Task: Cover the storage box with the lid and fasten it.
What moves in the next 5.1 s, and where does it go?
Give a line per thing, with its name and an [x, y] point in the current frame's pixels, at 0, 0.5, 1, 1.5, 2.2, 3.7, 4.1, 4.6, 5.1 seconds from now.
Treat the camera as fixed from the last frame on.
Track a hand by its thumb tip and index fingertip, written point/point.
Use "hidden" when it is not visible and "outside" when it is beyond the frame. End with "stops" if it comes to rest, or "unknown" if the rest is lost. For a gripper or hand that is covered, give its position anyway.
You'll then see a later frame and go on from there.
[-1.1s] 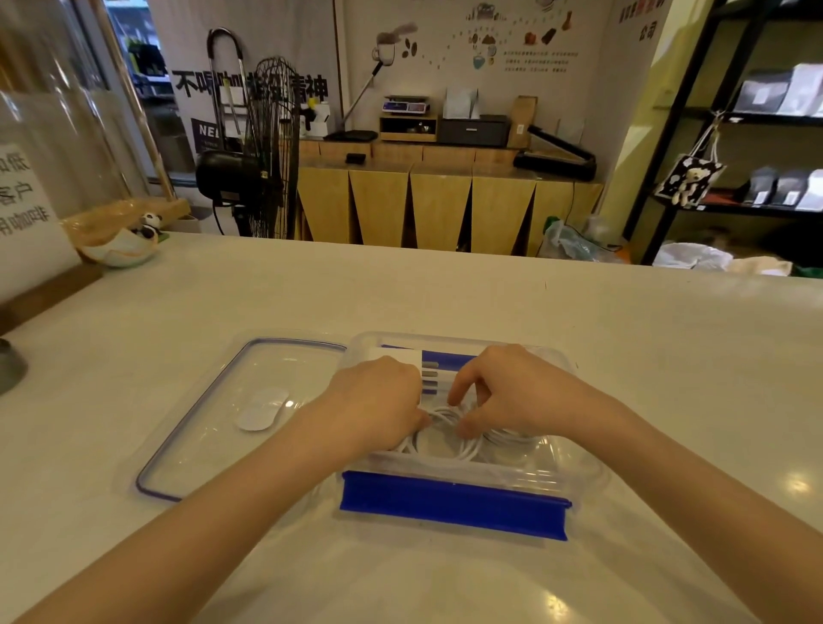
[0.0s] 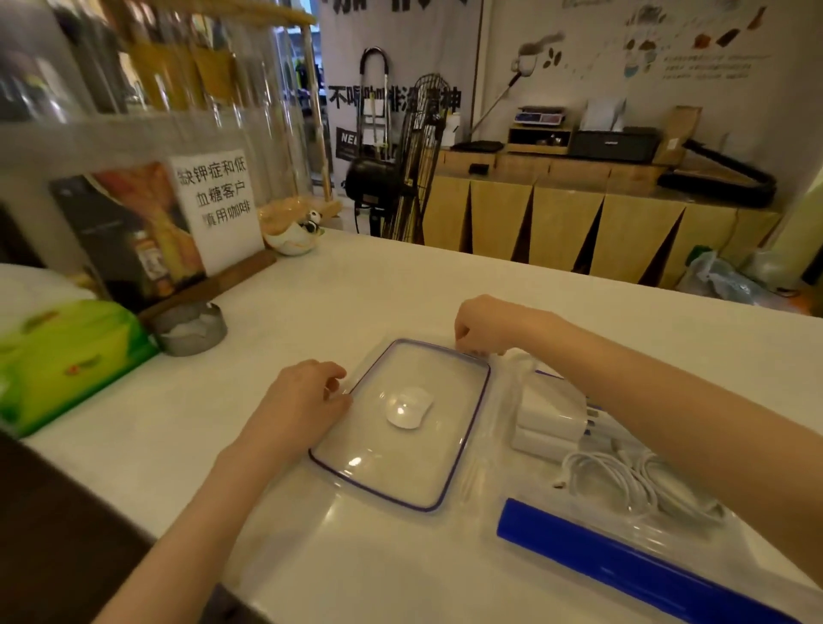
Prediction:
clear plastic lid with blue seal: [405, 422] [413, 336] [610, 289] [671, 444] [681, 461] [638, 440] [663, 451] [669, 445] [620, 433]
left hand: [346, 386]/[345, 362] [357, 295]/[376, 317] [559, 282]/[566, 266] [651, 540]/[643, 443] [634, 536]/[630, 437] [579, 567]/[601, 458] [613, 527]/[612, 456] [633, 472]/[626, 455] [562, 355]/[540, 339]
right hand: [461, 345]/[463, 348] [487, 265]/[480, 267] [723, 254]/[699, 237] [815, 442]/[805, 407] [819, 463]/outside [669, 576]/[653, 478] [704, 557]/[663, 476] [697, 463]/[658, 447] [604, 359]/[597, 367]

